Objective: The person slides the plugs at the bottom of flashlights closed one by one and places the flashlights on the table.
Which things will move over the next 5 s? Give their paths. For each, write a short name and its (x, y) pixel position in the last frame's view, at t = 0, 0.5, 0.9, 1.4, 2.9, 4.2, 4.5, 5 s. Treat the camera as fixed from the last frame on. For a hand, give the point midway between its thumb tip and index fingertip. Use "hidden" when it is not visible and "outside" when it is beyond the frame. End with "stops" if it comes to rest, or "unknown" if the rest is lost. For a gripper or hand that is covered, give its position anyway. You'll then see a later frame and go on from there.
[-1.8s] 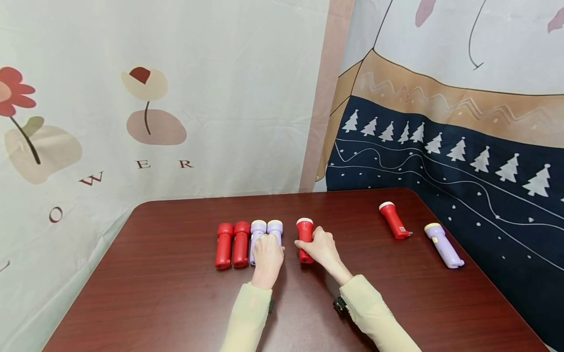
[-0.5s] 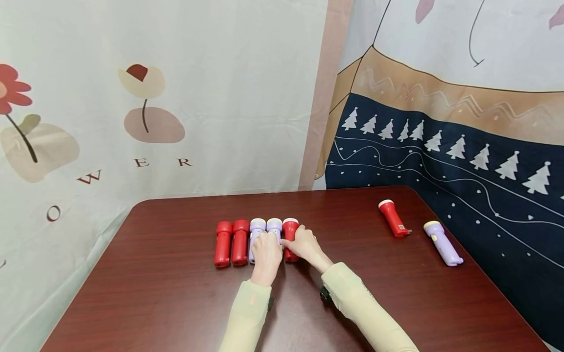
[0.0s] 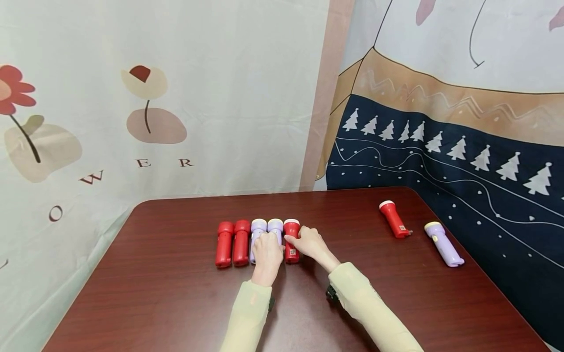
red flashlight with white rim: (394, 220) (394, 220) (394, 220) (393, 218) (379, 216) (343, 224) (338, 225) (329, 229)
left hand: (270, 246) (270, 245) (271, 246) (272, 246) (271, 246) (282, 238) (305, 239) (321, 242)
right hand: (284, 240) (304, 231) (350, 216) (388, 216) (370, 217) (336, 225) (331, 226) (322, 230)

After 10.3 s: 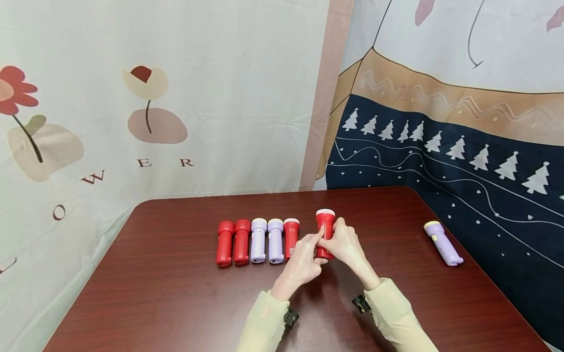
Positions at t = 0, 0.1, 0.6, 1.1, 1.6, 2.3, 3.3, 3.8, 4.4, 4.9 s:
red flashlight with white rim: (326, 234) (326, 234) (323, 235) (324, 236) (317, 237) (312, 239) stops
left hand: (318, 245) (318, 245) (317, 246) (292, 240) (287, 247) stops
right hand: (317, 236) (318, 236) (316, 238) (315, 236) (308, 238) (304, 239) stops

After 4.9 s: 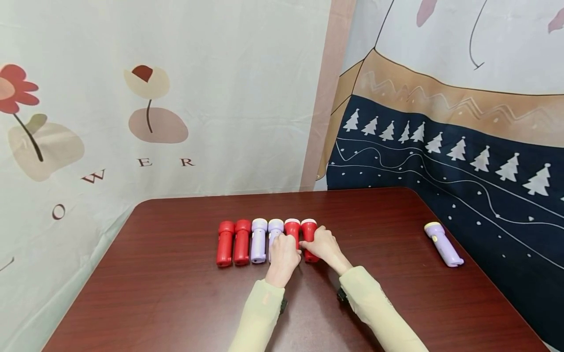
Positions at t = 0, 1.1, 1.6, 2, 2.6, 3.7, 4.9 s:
lavender flashlight with yellow switch: (443, 244) (443, 244) (443, 244) (443, 244) (442, 244) (419, 238) (359, 231)
right hand: (301, 241) (323, 235) (379, 227) (423, 228) (436, 244) (409, 239) (350, 229)

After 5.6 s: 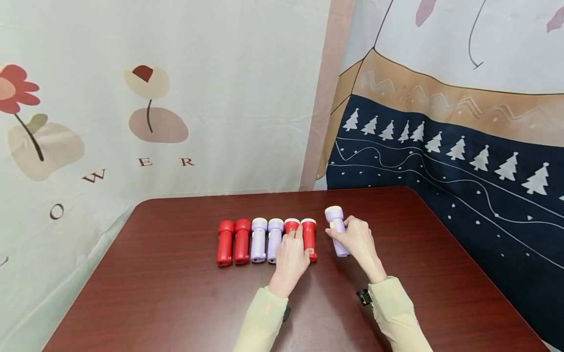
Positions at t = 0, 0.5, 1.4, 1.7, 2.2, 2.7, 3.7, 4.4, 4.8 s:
left hand: (297, 238) (321, 242) (328, 244) stops

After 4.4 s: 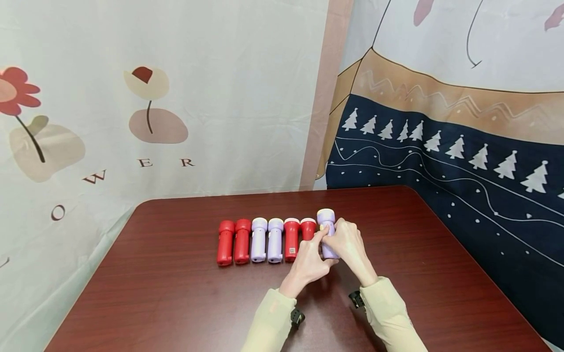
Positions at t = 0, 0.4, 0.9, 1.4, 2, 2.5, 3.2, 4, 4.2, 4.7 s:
left hand: (326, 243) (326, 244) (326, 243) (325, 244) (326, 244) (323, 244) (304, 246) stops

